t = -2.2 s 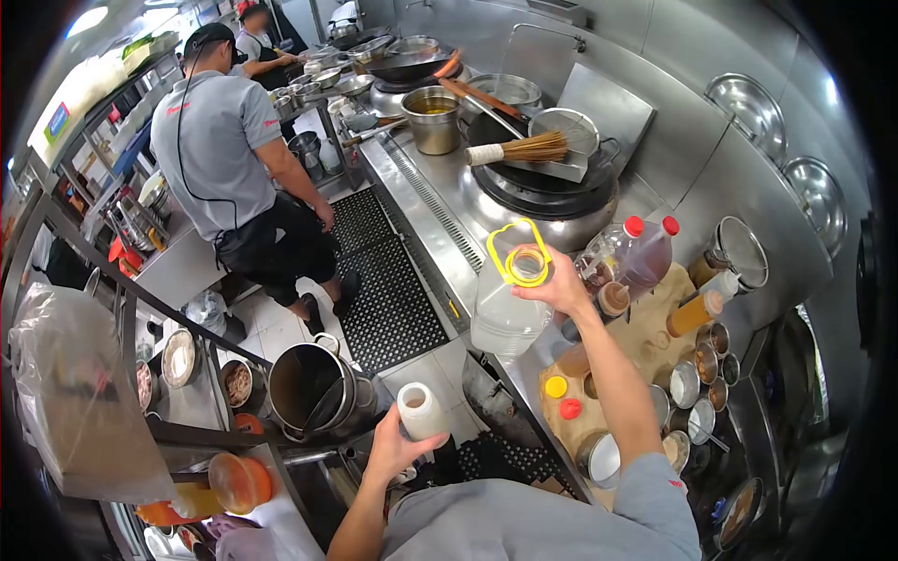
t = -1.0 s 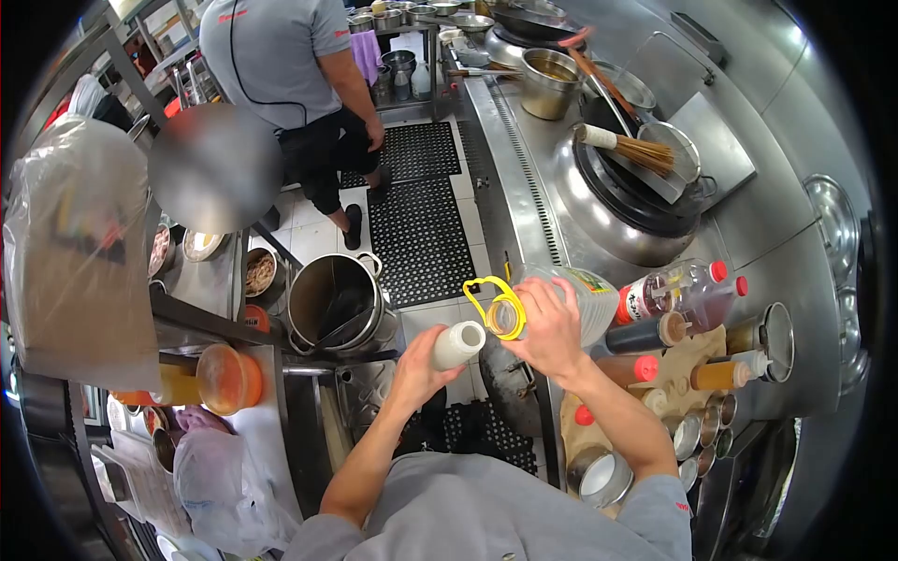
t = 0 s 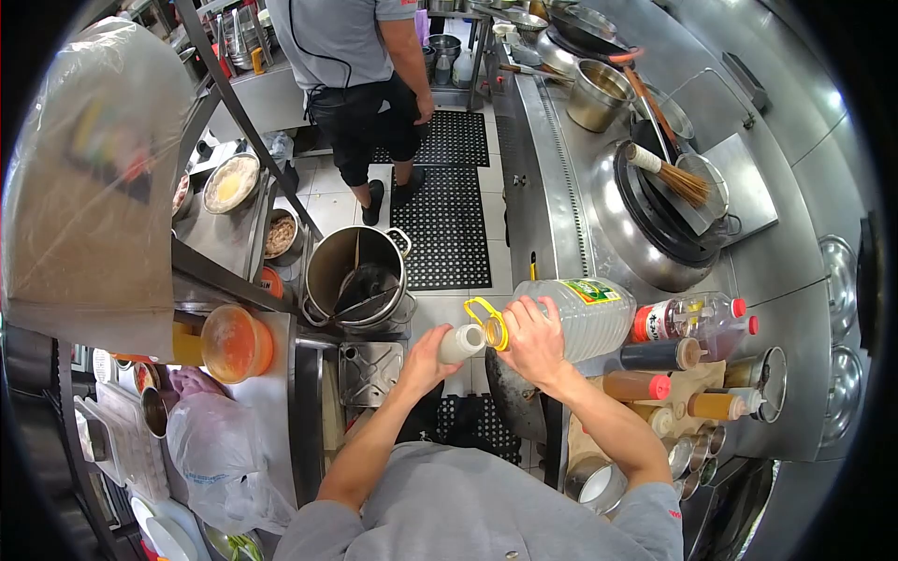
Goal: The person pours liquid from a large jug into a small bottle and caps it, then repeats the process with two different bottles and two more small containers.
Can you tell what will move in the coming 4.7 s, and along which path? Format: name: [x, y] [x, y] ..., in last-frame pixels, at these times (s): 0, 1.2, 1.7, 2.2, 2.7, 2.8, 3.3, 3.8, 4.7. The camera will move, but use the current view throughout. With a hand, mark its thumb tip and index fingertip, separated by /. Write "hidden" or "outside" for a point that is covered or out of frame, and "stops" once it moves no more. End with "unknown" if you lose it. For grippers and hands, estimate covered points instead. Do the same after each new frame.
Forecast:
left hand: [460, 365]/[450, 327] [449, 355]/[439, 323] stops
right hand: [501, 342]/[506, 319] [491, 340]/[489, 316] stops

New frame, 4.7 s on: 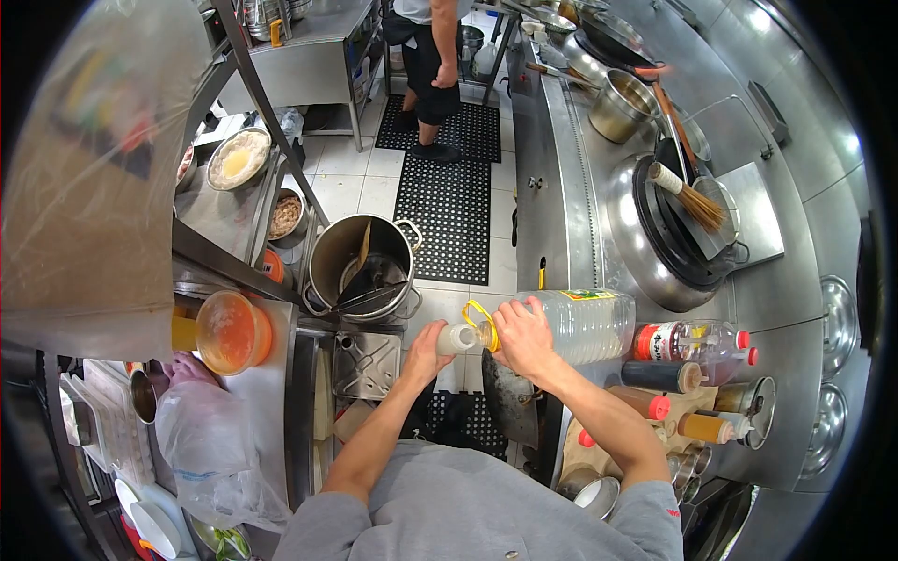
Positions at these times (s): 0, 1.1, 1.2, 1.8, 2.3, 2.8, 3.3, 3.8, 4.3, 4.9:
large clear jug with yellow handle: [570, 325] [568, 326] [569, 326] [568, 325] [587, 324] [640, 324] [647, 335] stops
translucent white squeeze bottle: [456, 339] [456, 341] [456, 341] [460, 340] [484, 330] [521, 338] [570, 381] [597, 394] [606, 410] [615, 415]
yellow jug cap: hidden hidden hidden hidden [592, 411] [592, 411] [592, 411] [597, 407] [719, 445] [705, 332]
left hand: [452, 354]/[446, 323] [455, 355]/[448, 323] [455, 355]/[448, 323] [460, 355]/[453, 323] [485, 350]/[476, 311] [524, 360]/[521, 315] [570, 402]/[578, 364] [594, 413]/[606, 378] [600, 427]/[613, 397] [601, 429]/[623, 396]
right hand: [499, 346]/[498, 321] [498, 345]/[497, 321] [498, 345]/[497, 321] [501, 344]/[498, 320] [526, 341]/[535, 307] [655, 320]/[675, 285] [673, 377]/[690, 361] [590, 423]/[595, 407] [708, 459]/[730, 438] [711, 348]/[710, 314]

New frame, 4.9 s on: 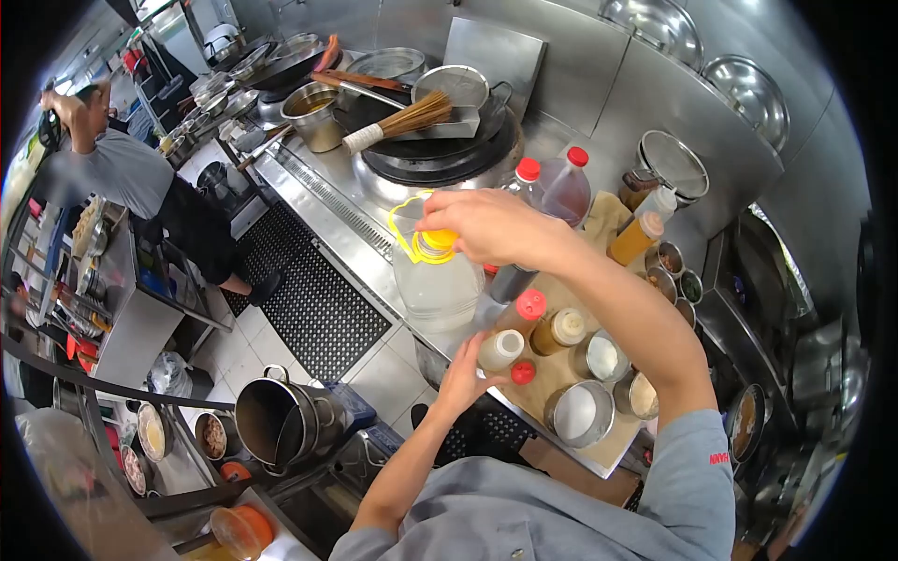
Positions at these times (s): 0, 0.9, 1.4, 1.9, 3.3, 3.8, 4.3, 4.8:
red squeeze bottle cap: [522, 372] [522, 372] [522, 372] [522, 372] [506, 345] stops
left hand: [504, 371]/[487, 332] [456, 295]/[409, 234] [450, 290]/[418, 229] [439, 297]/[396, 239] [511, 367]/[498, 329] stops
right hand: [463, 240]/[420, 223] [440, 265]/[430, 230] [426, 262]/[431, 226] [481, 269]/[494, 211] [520, 361]/[501, 337] [504, 366]/[508, 329] [504, 370]/[500, 342] [523, 361]/[514, 337]

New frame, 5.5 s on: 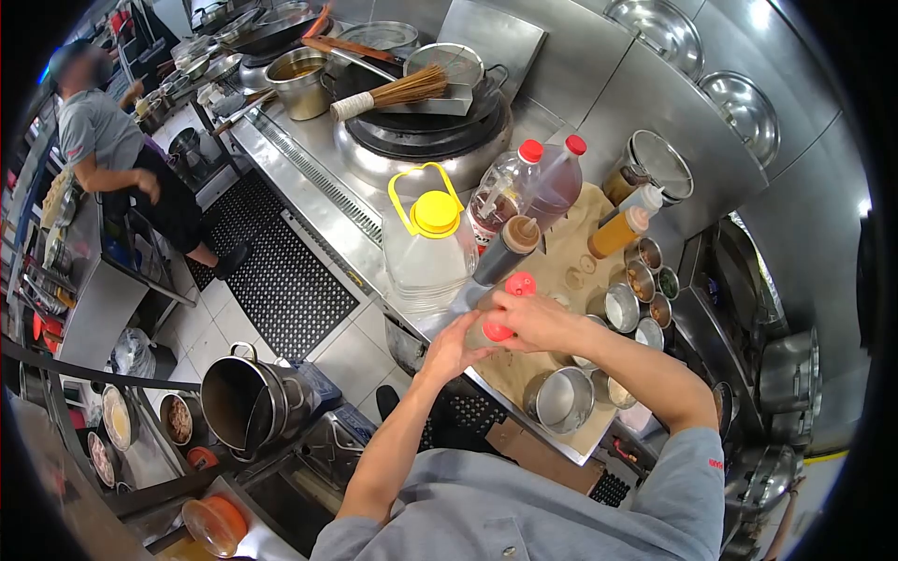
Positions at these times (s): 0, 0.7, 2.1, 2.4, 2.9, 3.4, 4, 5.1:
translucent white squeeze bottle: [481, 334] [481, 334] [486, 347] [498, 378] [505, 353] [496, 343] [503, 342] [590, 275]
red squeeze bottle cap: [498, 327] [496, 326] [498, 343] [512, 370] [520, 349] [504, 336] [511, 336] [577, 289]
dark sauce squeeze bottle: [507, 251] [507, 251] [507, 251] [507, 251] [507, 251] [507, 251] [517, 236] [503, 243]
red-capped brown sauce squeeze bottle: [511, 292] [511, 292] [511, 292] [511, 292] [511, 292] [511, 292] [511, 292] [597, 255]
left hand: [493, 351]/[480, 309] [493, 352]/[480, 311] [492, 362]/[488, 323] [500, 398]/[511, 360] [499, 369]/[499, 336] [512, 363]/[501, 325] [519, 353]/[514, 323] [581, 310]/[594, 257]
right hand: [500, 355]/[492, 322] [498, 350]/[497, 319] [496, 365]/[497, 324] [493, 397]/[490, 363] [489, 355]/[507, 333] [560, 296]/[573, 273] [517, 253]/[533, 224] [603, 256]/[612, 241]

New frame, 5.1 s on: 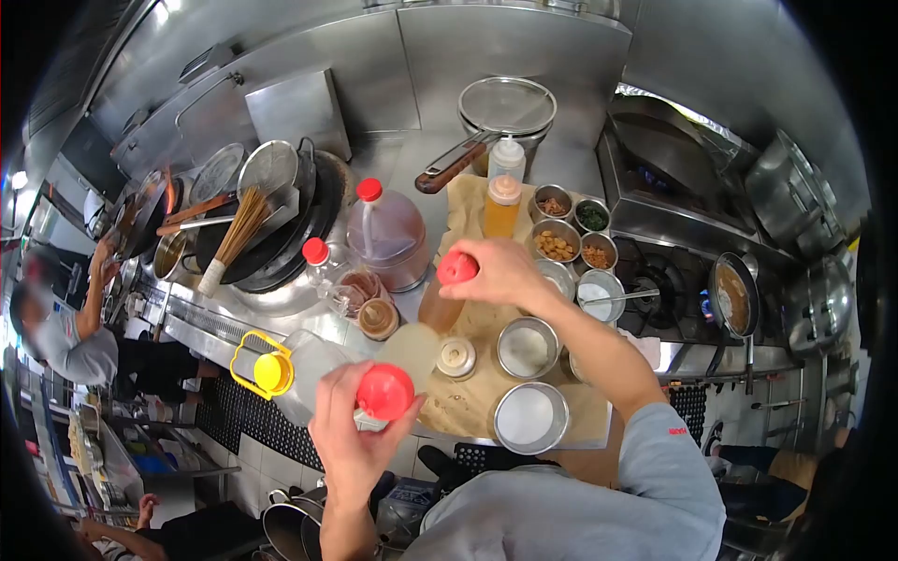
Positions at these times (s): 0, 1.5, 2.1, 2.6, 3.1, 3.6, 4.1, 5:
translucent white squeeze bottle: [403, 359] [467, 329] [467, 329] [467, 329] [467, 329] hidden hidden hidden
red squeeze bottle cap: [384, 391] [458, 307] [458, 307] [458, 307] [458, 307] hidden hidden hidden
red-capped brown sauce squeeze bottle: [446, 292] [499, 307] [499, 307] [499, 307] [499, 307] hidden hidden hidden
left hand: [411, 400]/[370, 361] [473, 457]/[486, 423] [666, 473]/[680, 458] [688, 500]/[700, 480] [638, 485]/[645, 467] [679, 472]/[684, 456] [744, 484]/[750, 472] [679, 429]/[674, 424]
right hand: [445, 295]/[456, 263] [728, 455]/[712, 416] [593, 528]/[575, 538] [635, 496]/[625, 502] [632, 506]/[626, 511] [618, 526]/[613, 529] outside outside

